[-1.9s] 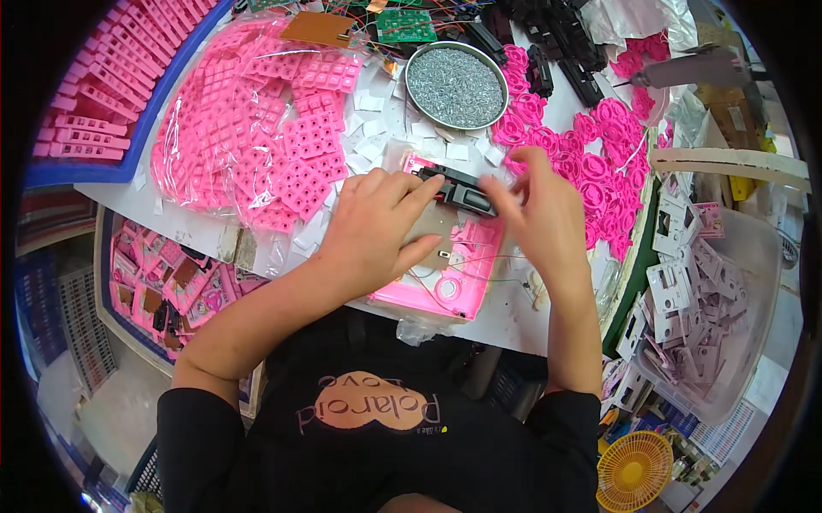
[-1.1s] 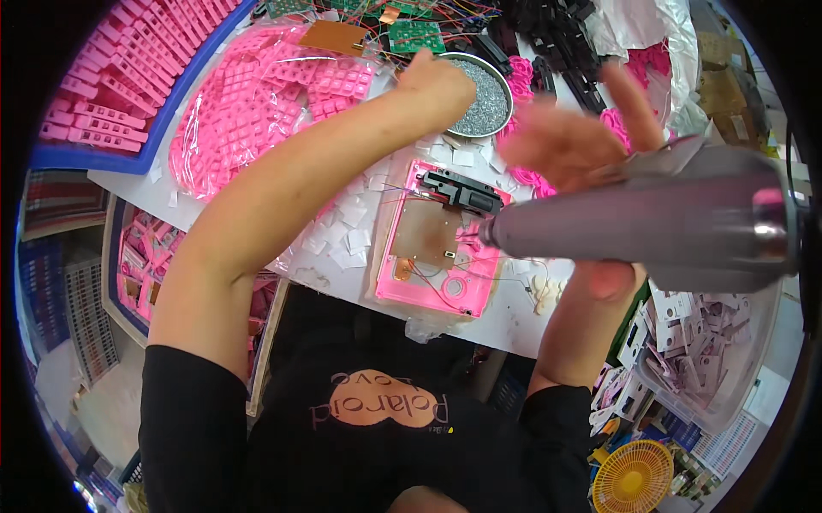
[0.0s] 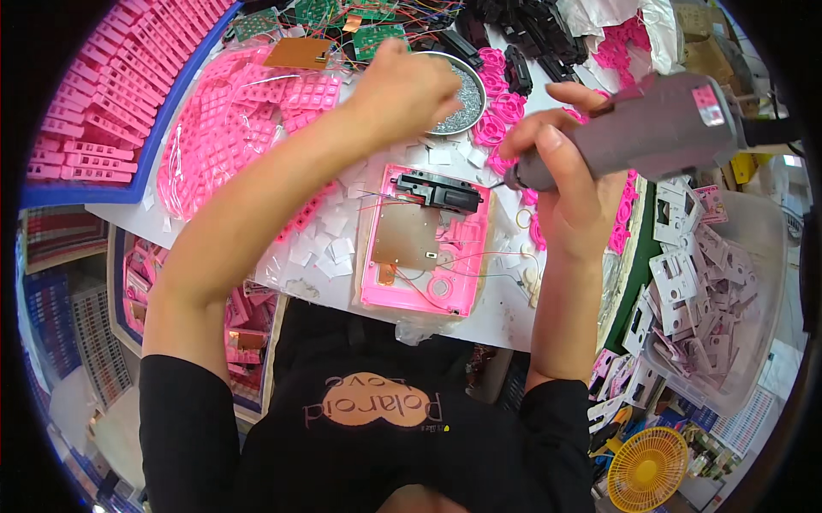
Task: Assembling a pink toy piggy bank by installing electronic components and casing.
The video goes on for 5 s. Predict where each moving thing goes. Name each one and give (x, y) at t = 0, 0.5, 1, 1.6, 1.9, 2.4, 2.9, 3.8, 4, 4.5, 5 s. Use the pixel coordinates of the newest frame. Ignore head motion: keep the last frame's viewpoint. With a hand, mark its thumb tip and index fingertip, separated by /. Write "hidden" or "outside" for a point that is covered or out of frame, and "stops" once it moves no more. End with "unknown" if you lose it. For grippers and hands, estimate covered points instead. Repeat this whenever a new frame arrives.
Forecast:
pink casing fitted with circuit board and black mechanism: (424, 241) (425, 243) (423, 246) (420, 243) (187, 332) (202, 314) stops
gray electric screwdriver: (636, 131) (642, 254) (609, 176) (615, 92) (671, 63) stops
round dark pink knob: hidden hidden hidden hidden (552, 190) (523, 207) (456, 255) (445, 257) (449, 260) (440, 262) (440, 262)
pink front panel with keypad grid: hidden hidden hidden hidden hidden hidden hidden hidden hidden (456, 222) (412, 184)
left hand: (444, 111)/(434, 102) (443, 237)/(444, 230) (439, 212)/(451, 191) (426, 216)/(436, 186) (180, 319)/(177, 292) (349, 317)/(365, 282) (407, 311)/(429, 267) unknown
right hand: (542, 130)/(550, 87) (567, 248)/(574, 183) (521, 155)/(535, 134) (557, 104)/(540, 68) (550, 151)/(550, 133) (534, 202)/(538, 192) (457, 247)/(462, 241) (455, 250)/(459, 227) (460, 260)/(465, 222) (506, 250)/(481, 213) (531, 307)/(531, 241)

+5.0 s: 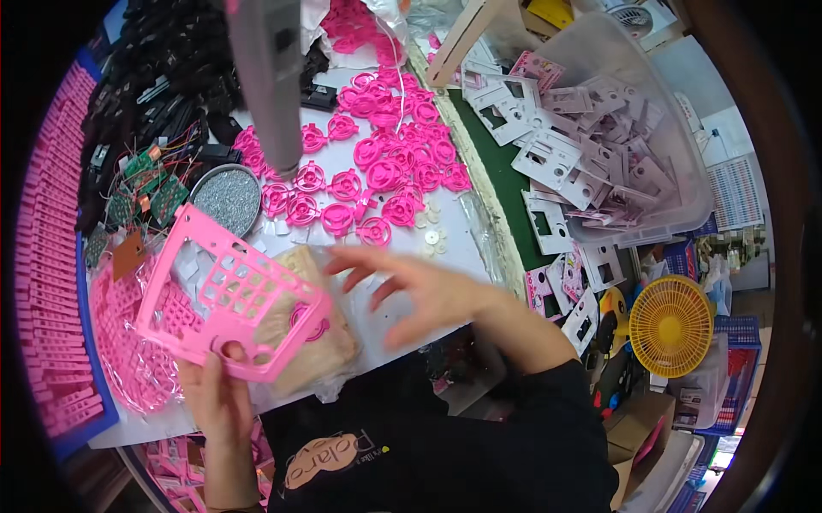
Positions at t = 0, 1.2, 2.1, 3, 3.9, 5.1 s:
pink front panel with keypad grid: (234, 295) (233, 280) (217, 296) (230, 316) (227, 325) (283, 322)
Hello Kitty printed faceplate: hidden (508, 187) (212, 326) (230, 331) (229, 336) hidden
left hand: (213, 356)/(195, 320) (218, 328)/(210, 298) (231, 343)/(154, 312) (245, 341)/(182, 316) (169, 338)/(199, 332) (262, 383)/(266, 351)
right hand: (363, 318)/(332, 267) (543, 189)/(537, 176) (250, 360)/(238, 302) (264, 366)/(247, 311) (289, 372)/(264, 321) (328, 314)/(291, 270)

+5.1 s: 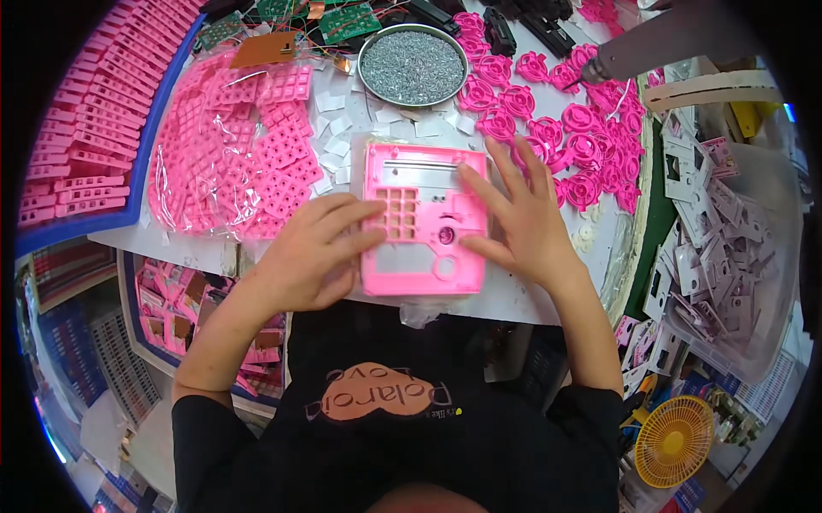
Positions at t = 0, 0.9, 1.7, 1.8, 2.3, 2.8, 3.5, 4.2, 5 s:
gray electric screwdriver: (674, 41) (674, 41) (674, 41) (674, 41) (674, 41) (674, 41) (674, 41) (653, 259) (599, 248)
small white plastic gear: hidden hidden (484, 237) (479, 231) (460, 233) (450, 240) (437, 250) stops
left hand: (347, 266)/(382, 239) (399, 281)/(415, 258) (478, 258)/(466, 253) (473, 255)/(462, 250) (350, 213)/(345, 206) (379, 180)/(370, 173) (408, 84)/(405, 79) (446, 264)/(438, 252) (434, 277)/(436, 248)
right hand: (464, 239)/(460, 174) (548, 255)/(569, 234) (498, 229)/(494, 212) (491, 234)/(491, 216) (474, 228)/(480, 225) (452, 232)/(462, 224) (669, 85)/(686, 63) (578, 289)/(589, 204) (493, 241)/(505, 206)

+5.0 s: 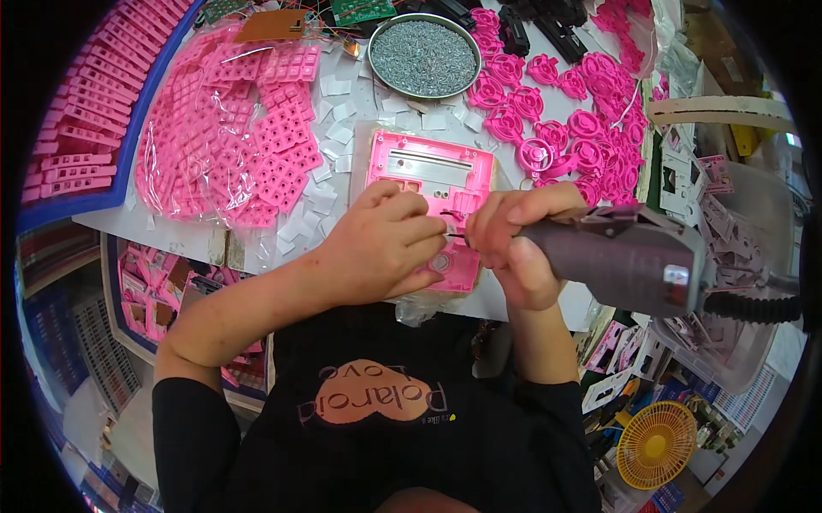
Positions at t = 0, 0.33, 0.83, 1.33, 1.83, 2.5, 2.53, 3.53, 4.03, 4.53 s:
gray electric screwdriver: (604, 256) (562, 279) (512, 17) stops
smartphone: hidden hidden hidden hidden (567, 434) (576, 448) (575, 448) hidden hidden hidden
brown circuit board with wires: (271, 26) (271, 26) (271, 26) (271, 26) (271, 26) (271, 26) (271, 26) (271, 26) outside (232, 26)
left hand: (431, 275)/(436, 245) (427, 266)/(424, 258) (352, 184)/(370, 154) (298, 198)/(312, 181) (302, 194)/(317, 179) (287, 183)/(300, 169) (287, 183)/(300, 169) (230, 36)/(229, 25) outside (220, 47)/(223, 34)
right hand: (507, 244)/(519, 209) (451, 256)/(474, 232) (549, 189)/(598, 140) (603, 404)/(610, 407) (561, 430)/(584, 424) (587, 457)/(588, 432) (586, 457)/(588, 432) (592, 398)/(603, 386) (552, 299)/(563, 269) (460, 245)/(459, 221)

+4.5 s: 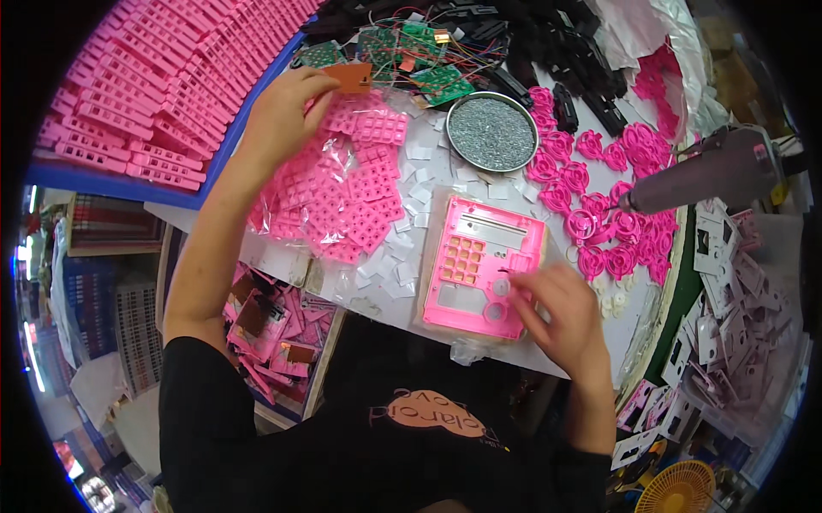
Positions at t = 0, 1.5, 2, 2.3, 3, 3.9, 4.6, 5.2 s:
pink keypad button sheet: hidden (448, 334) (469, 264) stops
brown circuit board with wires: (344, 78) (353, 78) (353, 78) (353, 78) (356, 76) (312, 134) (350, 185) (393, 262)
left hand: (333, 94)/(336, 83) (431, 338)/(444, 310) (375, 265)/(384, 240) (345, 179)/(345, 162) (357, 76)/(339, 47) (269, 104)/(309, 88) (315, 163)/(359, 150) (363, 251)/(382, 232)
right hand: (517, 298)/(519, 277) (468, 331)/(464, 309) (483, 262)/(495, 248) (460, 318)/(473, 249) (440, 333)/(463, 258) (459, 226)/(457, 198) (439, 222)/(435, 210) (512, 295)/(498, 290)

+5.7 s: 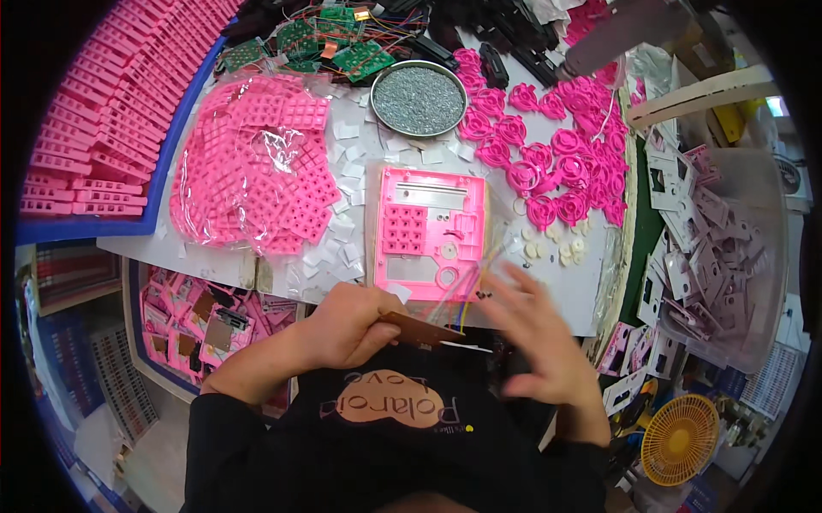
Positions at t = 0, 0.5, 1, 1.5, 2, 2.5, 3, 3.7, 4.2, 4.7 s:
gray electric screwdriver: (623, 32) (623, 32) (623, 32) (623, 32) (623, 32) (623, 32) (623, 32) (623, 32) (508, 195) (548, 196)
brown circuit board with wires: (419, 330) (421, 247) (410, 232) (413, 230) (410, 227) (409, 230) (410, 227) (433, 227) (424, 223) (423, 225)
left hand: (394, 324)/(403, 319) (392, 328)/(395, 276) (380, 342)/(378, 279) (397, 309)/(404, 255) (396, 298)/(403, 260) (416, 93)/(409, 91) (431, 141)/(418, 140) (423, 245)/(420, 241) stops
right hand: (489, 370)/(485, 289) (429, 235)/(422, 218) (416, 216)/(413, 202) (433, 224)/(435, 174) (411, 288)/(416, 233) (402, 290)/(412, 234) (412, 288)/(415, 234) (540, 63)/(537, 35) (459, 201)/(475, 161) (488, 195)/(489, 171)

